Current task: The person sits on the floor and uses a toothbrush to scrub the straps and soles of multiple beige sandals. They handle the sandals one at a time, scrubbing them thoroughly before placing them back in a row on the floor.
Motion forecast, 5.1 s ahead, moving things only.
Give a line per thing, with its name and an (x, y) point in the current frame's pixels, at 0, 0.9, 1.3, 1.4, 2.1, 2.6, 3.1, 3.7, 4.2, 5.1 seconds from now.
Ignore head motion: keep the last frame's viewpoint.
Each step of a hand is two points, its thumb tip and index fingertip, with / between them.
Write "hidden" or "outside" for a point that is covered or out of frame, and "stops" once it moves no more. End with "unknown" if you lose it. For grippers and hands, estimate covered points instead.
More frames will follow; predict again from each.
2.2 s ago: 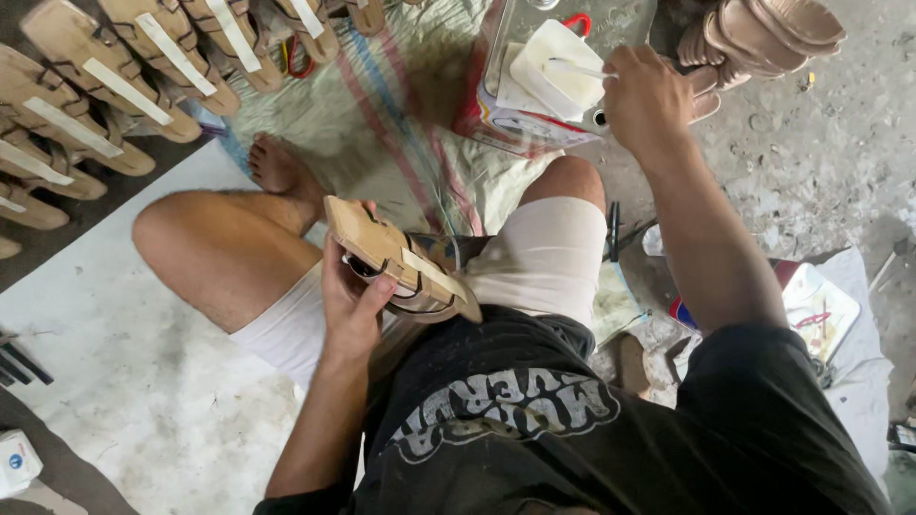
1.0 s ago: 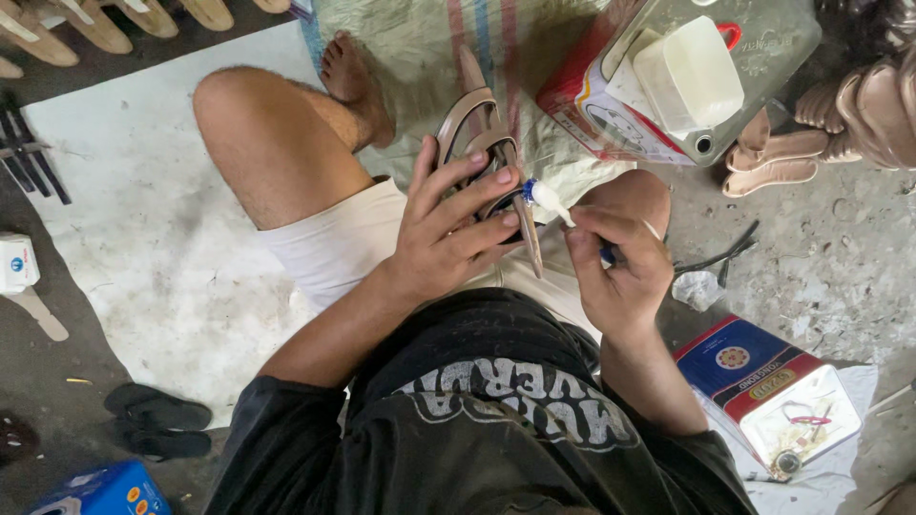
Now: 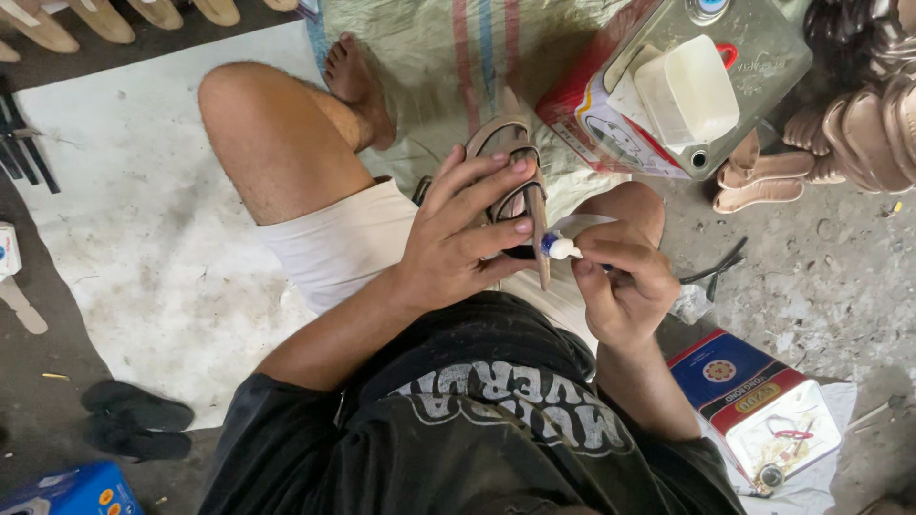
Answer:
blue and white toothbrush: (571, 250) (587, 251) (604, 253) (605, 247) (606, 263) (578, 255) (596, 207) (722, 113) (717, 112) (556, 238)
beige strappy sandal: (515, 186) (544, 245) (548, 245) (553, 247) (538, 243) (527, 243) (530, 263) (483, 282) (483, 253) (514, 242)
left hand: (536, 270)/(528, 223) (547, 319)/(546, 204) (552, 323)/(551, 179) (552, 324)/(555, 181) (532, 266)/(538, 162) (509, 211)/(523, 138) (516, 223)/(540, 157) (455, 261)/(492, 187) (466, 209)/(471, 158) (512, 247)/(496, 155)
right hand: (581, 255)/(591, 245) (599, 254)/(609, 245) (608, 254)/(621, 246) (611, 248)/(624, 240) (614, 256)/(626, 243) (592, 244)/(599, 237) (608, 220)/(615, 209) (723, 121)/(729, 104) (736, 124)/(729, 119) (568, 240)/(573, 232)

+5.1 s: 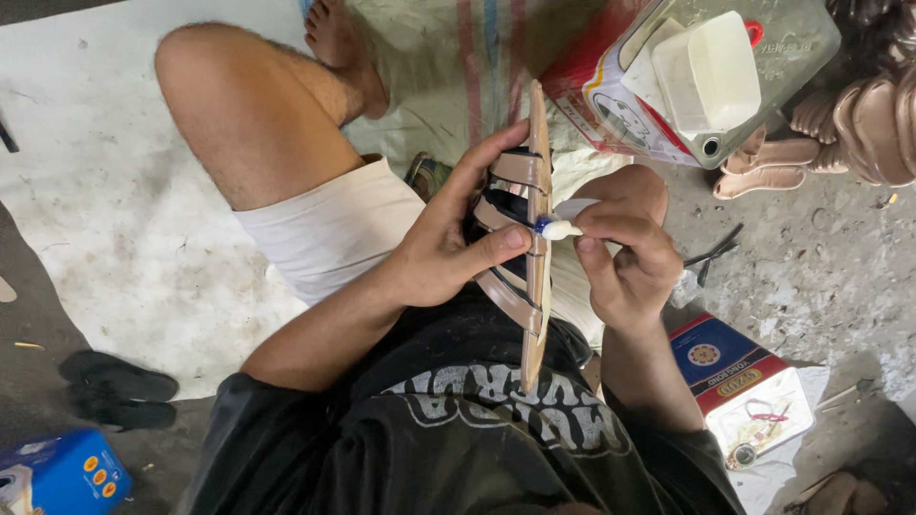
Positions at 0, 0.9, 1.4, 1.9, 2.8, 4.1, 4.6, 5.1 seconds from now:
blue and white toothbrush: (570, 230) (576, 235) (548, 224) (621, 266) hidden (574, 236) (577, 257) (581, 250)
beige strappy sandal: (527, 236) (528, 247) (505, 223) (519, 132) (459, 146) (515, 141) (497, 138) (510, 143)
left hand: (526, 242)/(512, 137) (522, 255)/(510, 153) (467, 214)/(471, 104) (427, 150)/(447, 103) (443, 174)/(472, 166) (505, 198)/(527, 194) (503, 200)/(519, 191) (512, 199)/(530, 190)
right hand: (582, 234)/(589, 225) (595, 239)/(602, 230) (574, 234)/(578, 228) (547, 275)/(542, 235) unknown

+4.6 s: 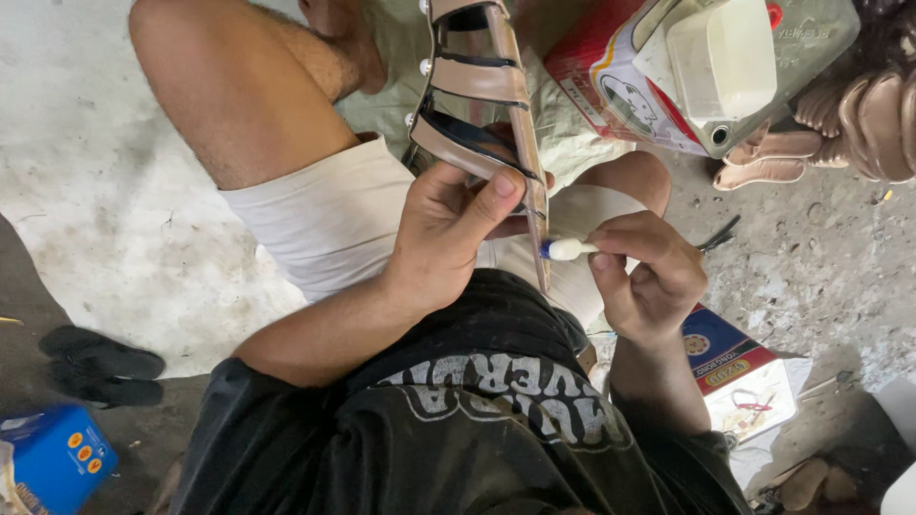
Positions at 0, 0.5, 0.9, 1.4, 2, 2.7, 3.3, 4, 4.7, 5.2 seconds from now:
blue and white toothbrush: (580, 249) (584, 242) (577, 316) (686, 214) (559, 240) (617, 196) (606, 200) (608, 198) (613, 195) (586, 223)
beige strappy sandal: (504, 122) (518, 128) (521, 129) (575, 156) (525, 170) (556, 196) (555, 221) (527, 252) (533, 241) (540, 218)
left hand: (508, 188)/(525, 179) (517, 187)/(536, 178) (508, 164)/(535, 154) (555, 193)/(560, 146) (528, 232)/(529, 230) (548, 260)/(565, 194) (544, 265)/(575, 173) (556, 238)/(594, 123) (552, 195)/(586, 112) (544, 188)/(562, 92)
right hand: (597, 243)/(605, 235) (597, 245)/(606, 237) (562, 260)/(607, 248) (634, 223)/(652, 205) (573, 248)/(578, 235) (620, 214)/(626, 199) (607, 210)/(619, 197) (618, 201)/(630, 194) (626, 206)/(637, 198) (597, 227)/(606, 219)

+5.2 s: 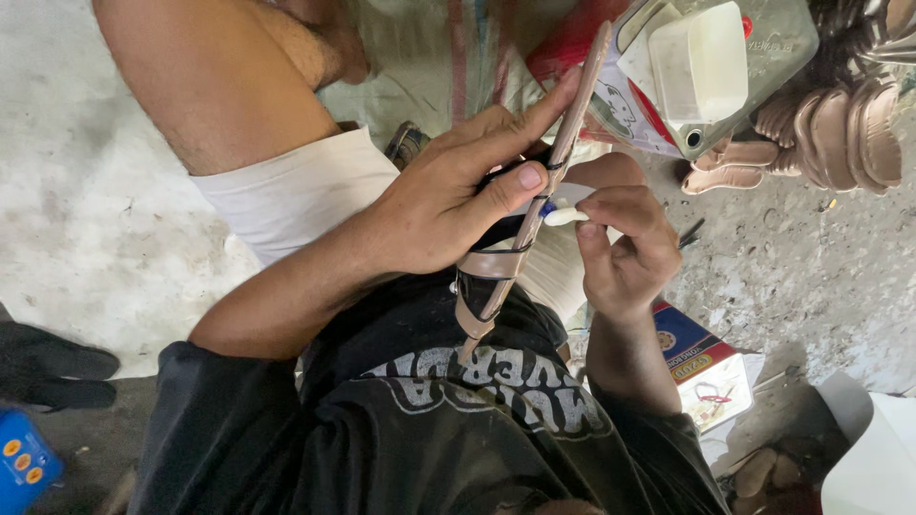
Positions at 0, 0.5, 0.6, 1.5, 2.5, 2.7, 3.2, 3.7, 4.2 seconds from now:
blue and white toothbrush: (572, 216) (562, 245) (562, 244) (733, 141) (550, 255) (554, 246) (547, 288) (545, 300) (684, 63)
beige strappy sandal: (532, 207) (547, 195) (547, 196) (471, 204) (497, 197) (499, 198) (506, 204) (507, 208) (463, 137)
left hand: (538, 176)/(558, 81) (537, 198)/(560, 101) (534, 201)/(554, 103) (458, 190)/(463, 125) (511, 243)/(485, 98) (515, 248)/(492, 100) (517, 240)/(491, 107) (508, 226)/(485, 108) (510, 173)/outside
right hand: (583, 220)/(592, 212) (582, 241)/(584, 229) (585, 241)/(586, 230) (763, 152)/(752, 133) (571, 257)/(574, 251) (572, 249)/(579, 242) (566, 276)/(571, 269) (569, 276)/(571, 275) (620, 151)/(586, 121)

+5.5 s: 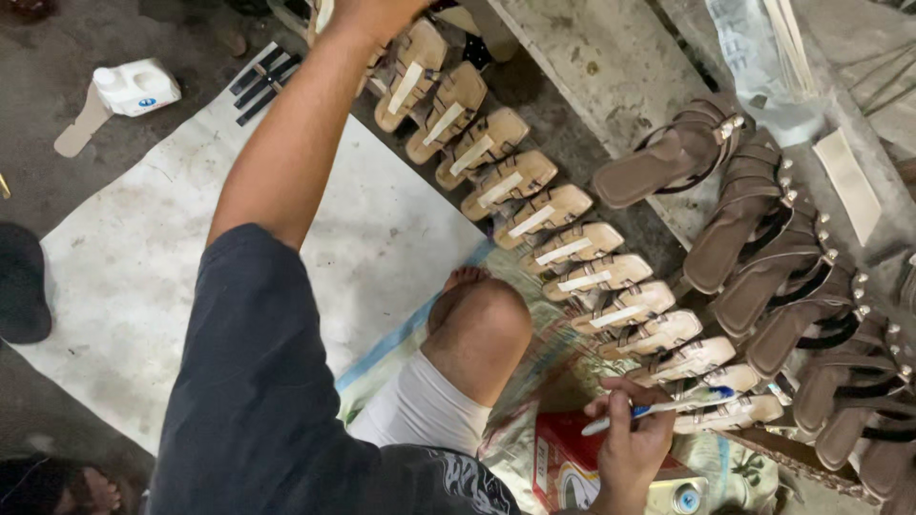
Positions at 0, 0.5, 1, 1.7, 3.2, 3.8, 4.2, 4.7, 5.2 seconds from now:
blue and white toothbrush: (661, 406) (624, 408) (594, 408) (526, 445) (538, 493) outside outside outside outside
beige strappy sandal: (667, 154) (667, 154) (667, 154) (667, 154) (585, 219) (555, 469) (522, 487) (517, 475) (517, 493)
right hand: (621, 391)/(633, 391) (590, 389)/(603, 393) (555, 400)/(563, 405) (503, 435)/(499, 444) (517, 481)/(511, 489) outside outside outside outside

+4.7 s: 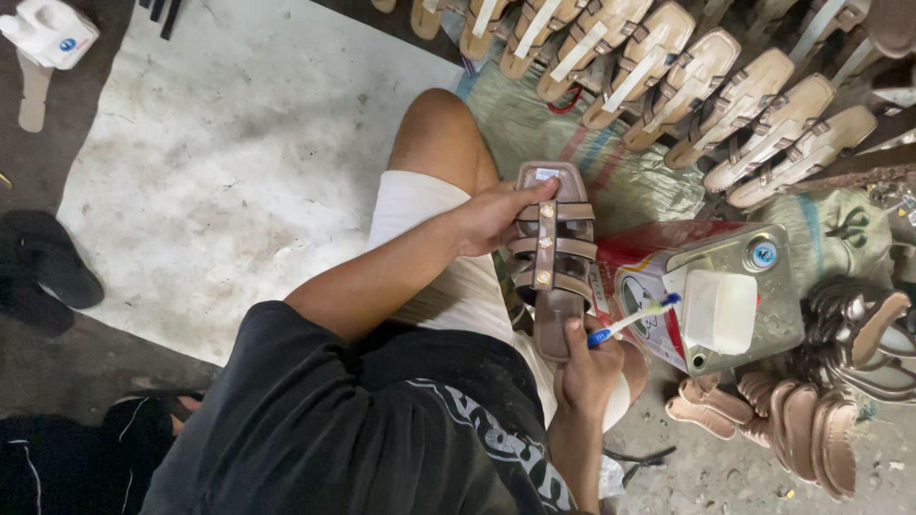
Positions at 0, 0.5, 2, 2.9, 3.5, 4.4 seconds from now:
blue and white toothbrush: (633, 318) (618, 336) (609, 365) (610, 369) (614, 374) (617, 384)
beige strappy sandal: (554, 257) (561, 276) (611, 286) (615, 290) (609, 330) (605, 352)
left hand: (557, 179)/(574, 196) (574, 223)/(578, 225) (581, 353)/(602, 330) (583, 345)/(605, 337) (573, 374)/(628, 333) (574, 402)/(638, 313)
right hand: (575, 321)/(574, 314) (600, 357)/(619, 336) (606, 398)/(618, 385) (613, 386)/(625, 380) (621, 380)/(636, 379) (628, 386)/(644, 388)

